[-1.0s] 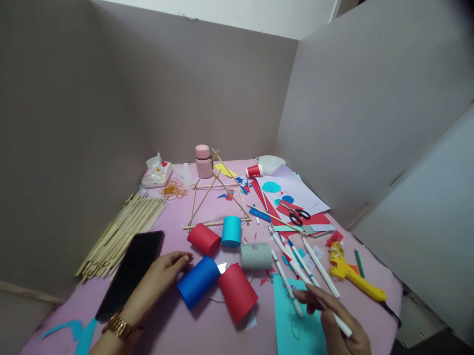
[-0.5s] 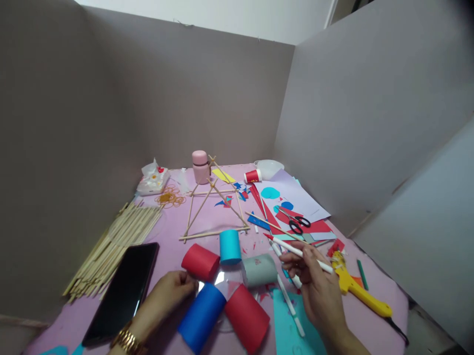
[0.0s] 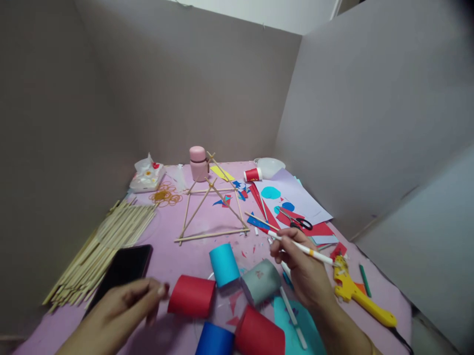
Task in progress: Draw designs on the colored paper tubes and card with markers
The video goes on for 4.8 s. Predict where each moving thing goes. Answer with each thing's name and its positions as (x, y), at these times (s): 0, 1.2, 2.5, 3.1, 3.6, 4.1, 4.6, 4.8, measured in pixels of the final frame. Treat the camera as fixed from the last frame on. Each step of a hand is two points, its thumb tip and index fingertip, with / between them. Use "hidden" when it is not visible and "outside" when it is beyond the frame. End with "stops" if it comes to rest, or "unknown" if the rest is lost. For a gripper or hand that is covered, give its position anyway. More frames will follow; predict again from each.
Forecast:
white marker with red tip: (302, 248) (253, 268) (251, 267) (254, 268) (255, 268) (256, 270) stops
wheel of colored paper tubes: (231, 304) (221, 294) stops
right hand: (283, 235)/(281, 239) (232, 267)/(237, 270) (233, 262)/(237, 270) (234, 265)/(238, 272) (233, 266)/(238, 271) stops

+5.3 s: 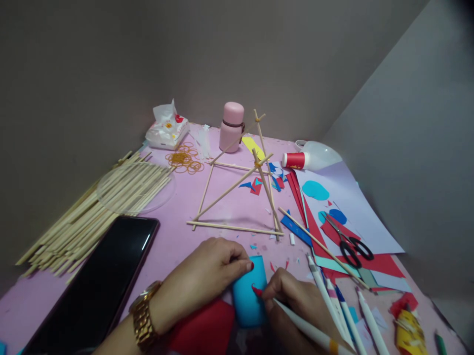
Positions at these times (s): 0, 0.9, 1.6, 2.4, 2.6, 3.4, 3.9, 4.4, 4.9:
white marker with red tip: (306, 327) (312, 329) (314, 322) (310, 320) (309, 320) (312, 321) (314, 327) (314, 335) (332, 328)
right hand: (266, 301)/(271, 313) (273, 304)/(280, 319) (274, 298)/(279, 312) (272, 298)/(276, 308) (272, 299)/(275, 308) (273, 295)/(280, 309) (276, 300)/(283, 314) (273, 302)/(280, 321) (290, 297)/(293, 315)

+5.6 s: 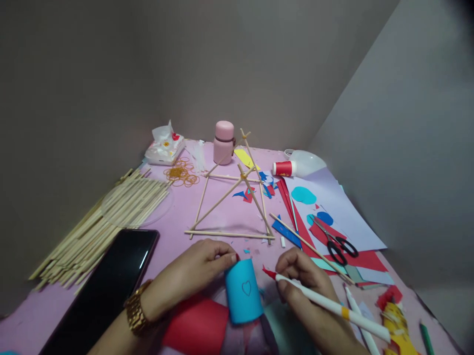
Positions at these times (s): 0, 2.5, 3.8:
white marker with red tip: (324, 303) outside (382, 344)
wheel of colored paper tubes: (241, 334) hidden (243, 347)
right hand: (281, 285)/(281, 285) (371, 341)/(349, 322) (324, 307)/(322, 318)

